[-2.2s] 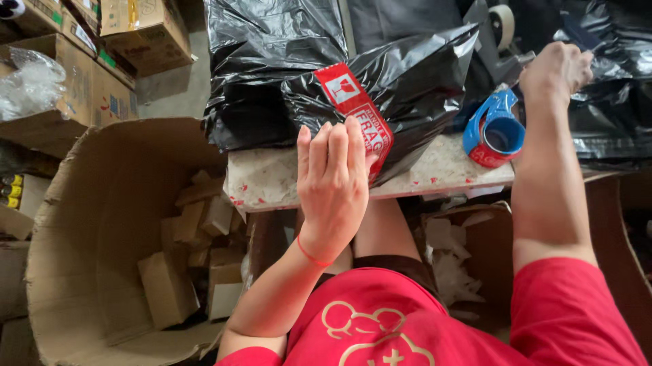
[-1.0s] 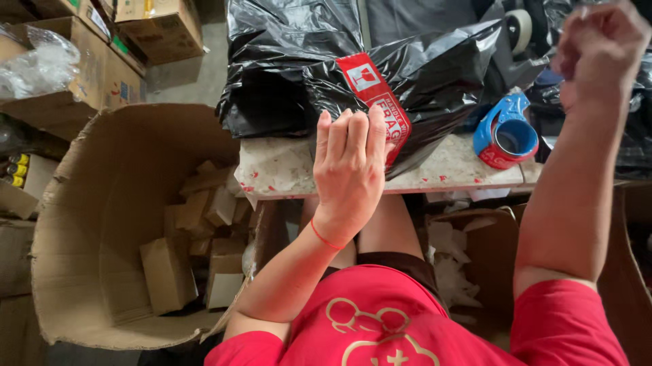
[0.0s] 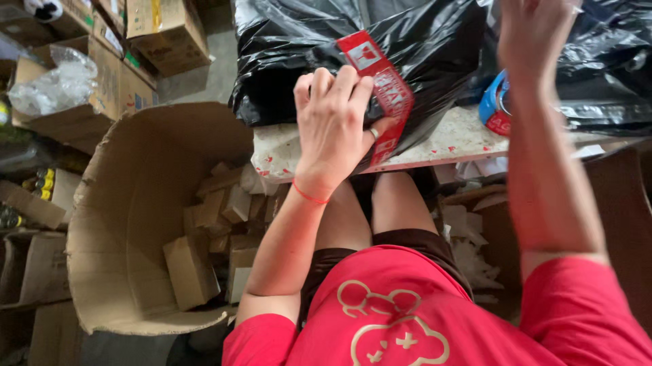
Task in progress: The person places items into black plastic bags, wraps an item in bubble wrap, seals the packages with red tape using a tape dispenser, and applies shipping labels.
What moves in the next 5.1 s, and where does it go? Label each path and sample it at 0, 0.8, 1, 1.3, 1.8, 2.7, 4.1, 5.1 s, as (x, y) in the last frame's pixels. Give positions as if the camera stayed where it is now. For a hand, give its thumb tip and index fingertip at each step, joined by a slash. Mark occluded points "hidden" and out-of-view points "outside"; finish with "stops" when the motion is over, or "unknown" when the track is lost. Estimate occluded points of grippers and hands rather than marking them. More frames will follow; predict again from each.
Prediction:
black wrapped parcel with red fragile tape: (392, 91) (395, 115) (397, 131) (406, 125) (403, 113) stops
white shipping label: (259, 181) (259, 181) (259, 181) (259, 181) (251, 195) (251, 213) (402, 156) (419, 171)
left hand: (391, 118)/(369, 78) (317, 109)/(309, 85) (314, 117)/(323, 94) (363, 207)/(326, 164) (252, 171)/(248, 164) (249, 214)/(251, 209) (397, 200)/(364, 168) (413, 216)/(410, 214)
right hand: (472, 18)/(482, 10) (447, 141)/(457, 92) (426, 161)/(438, 98) (436, 162)/(442, 151) (424, 233)/(419, 216) (374, 242)/(367, 223) (410, 216)/(424, 207) (423, 220)/(428, 216)

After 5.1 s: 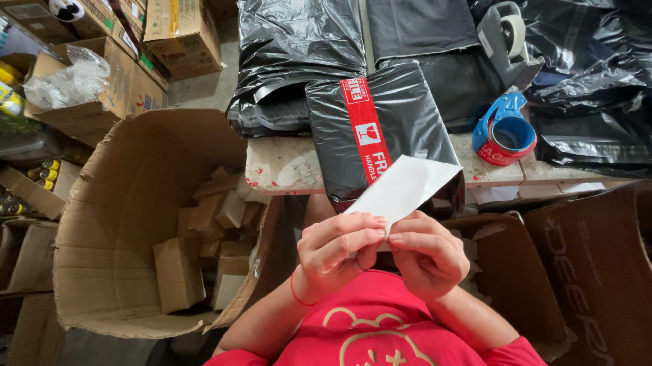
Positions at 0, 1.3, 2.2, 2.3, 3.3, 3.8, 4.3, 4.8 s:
white shipping label: (403, 191) (404, 198) (421, 187) (419, 186) (425, 179) (420, 186) (379, 263) (368, 252)
left hand: (381, 233)/(377, 231) (381, 241)/(374, 239) (388, 247)/(377, 222) (388, 244)/(373, 216) (391, 234)/(381, 213) (379, 217)/(376, 211) (376, 217)/(373, 203) (388, 218)/(379, 207)
right hand: (394, 238)/(397, 234) (391, 243)/(392, 243) (401, 235)/(403, 231) (404, 232)/(408, 227) (395, 224)/(403, 218) (396, 222)/(399, 211) (393, 219)/(401, 193) (400, 220)/(395, 192)

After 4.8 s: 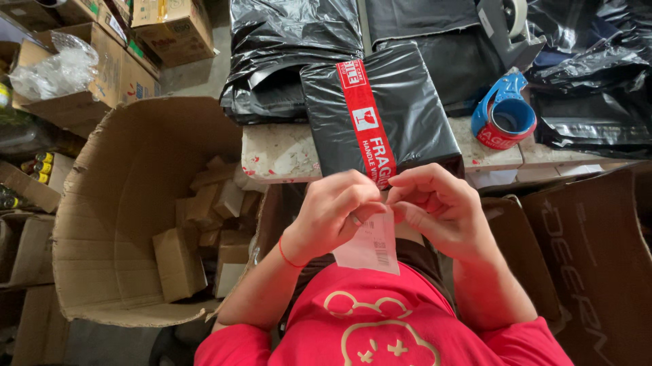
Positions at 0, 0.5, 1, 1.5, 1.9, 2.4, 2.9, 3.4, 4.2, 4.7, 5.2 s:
white shipping label: (369, 244) (397, 200) (413, 164) (407, 176) (413, 161) (412, 169) (382, 165) (396, 166) (407, 170) (417, 115) (384, 84)
white label backing paper: hidden hidden hidden hidden hidden hidden hidden hidden (469, 174) (565, 120) (459, 157)
left hand: (388, 208)/(379, 197) (401, 196)/(391, 185) (398, 192)/(394, 185) (379, 185)/(381, 178) (373, 178)/(373, 172) (383, 191)/(374, 181) (365, 167)/(364, 172) (367, 168)/(369, 179) (340, 147)/(358, 136) (353, 116)/(373, 101) (346, 60)/(351, 66)
right hand: (400, 209)/(395, 181) (416, 197)/(428, 183) (415, 197)/(436, 184) (407, 198)/(428, 190) (393, 191)/(411, 176) (402, 186)/(406, 180) (399, 200)/(406, 202) (404, 184)/(410, 182) (488, 150)/(483, 154) (566, 147)/(572, 160) (441, 181)/(438, 182)

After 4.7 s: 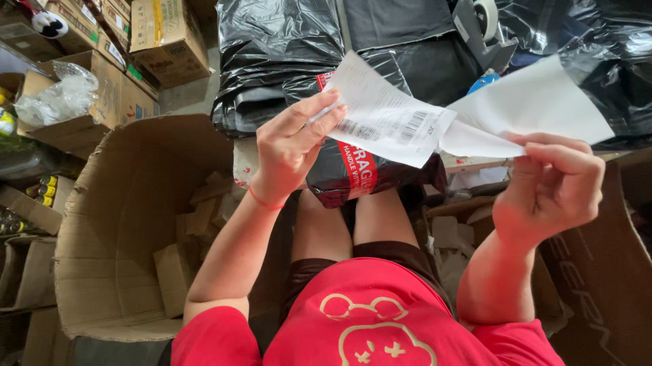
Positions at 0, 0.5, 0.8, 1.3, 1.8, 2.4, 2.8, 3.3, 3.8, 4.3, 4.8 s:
black wrapped parcel with red fragile tape: (367, 142) (367, 142) (367, 142) (367, 142) (367, 142) (367, 142) (367, 142) (367, 142) (375, 131) (366, 136) outside
white shipping label: (385, 117) (357, 91) (353, 104) (347, 108) (346, 106) (340, 106) (340, 108) (336, 107) (352, 113) (346, 134) hidden
white label backing paper: (525, 114) (431, 155) (400, 163) (390, 160) (396, 147) (388, 128) (394, 119) (520, 170) (448, 234) hidden hidden
left hand: (327, 122)/(343, 107) (320, 70)/(326, 75) (340, 88)/(317, 89) (334, 105)/(327, 102) (351, 143)/(365, 103) (340, 153)/(351, 93) (343, 155)/(351, 93) (397, 191)/(415, 134) (343, 77)/(344, 73) (300, 142)/(316, 106) outside
right hand: (528, 140)/(535, 152) (417, 180)/(413, 180) (392, 184)/(389, 185) (386, 190)/(386, 191) (395, 160)/(412, 165) (403, 116)/(416, 128) (410, 103)/(422, 117) (526, 170)/(514, 172) (426, 242)/(434, 245) (433, 183)/(410, 179) (618, 192)/(606, 152)

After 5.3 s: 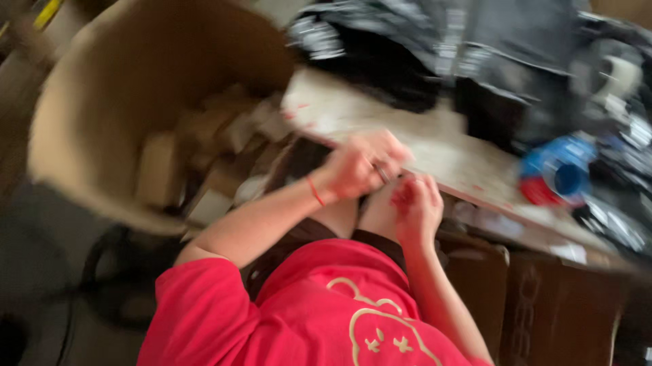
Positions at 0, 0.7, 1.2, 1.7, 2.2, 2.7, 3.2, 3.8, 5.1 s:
bubble-wrapped item: hidden (319, 144) (292, 92) (326, 159) (293, 138) (265, 135) (263, 138) (251, 140) (334, 94)
white shipping label: hidden hidden hidden (346, 154) (299, 157) (274, 155) (270, 161) (263, 165) (228, 185)
left hand: (398, 164)/(406, 162) (316, 140)/(315, 111) (280, 95)/(289, 70) (242, 203)/(272, 127) (280, 156)/(260, 134) (247, 138)/(233, 143) (240, 146)/(233, 146) (237, 148)/(235, 145) (210, 166)/(187, 147)
right hand: (416, 183)/(411, 185) (318, 189)/(336, 183) (298, 189)/(304, 175) (398, 140)/(373, 119) (301, 163)/(315, 113) (280, 161)/(288, 123) (274, 161)/(277, 132) (270, 164)/(272, 143) (362, 109)/(346, 95)

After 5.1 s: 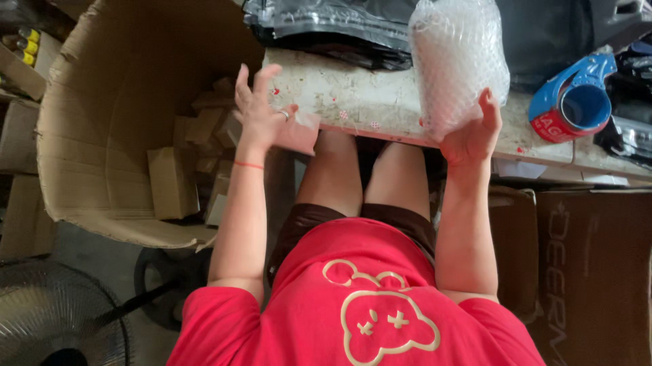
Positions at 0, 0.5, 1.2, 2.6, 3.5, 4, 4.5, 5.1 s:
bubble-wrapped item: (458, 66) (547, 65) (528, 92) (556, 80) (552, 103) (528, 96) (559, 94) (559, 135)
black plastic mailer bag: (535, 41) (535, 41) outside outside outside outside outside (612, 36)
left hand: (289, 109)/(274, 83) (352, 57)/(349, 45) (474, 80)/(493, 57) (466, 46)/(491, 25) (466, 49)/(490, 19) (463, 85)/(504, 21) (488, 129)/(558, 89) (490, 158)/(562, 127)
right hand: (491, 94)/(470, 70) (549, 105)/(540, 91) (540, 111)/(554, 106) (535, 99)/(584, 101) (569, 116)/(618, 112) (532, 118)/(579, 103) (550, 112)/(565, 107) (545, 129)/(572, 124)

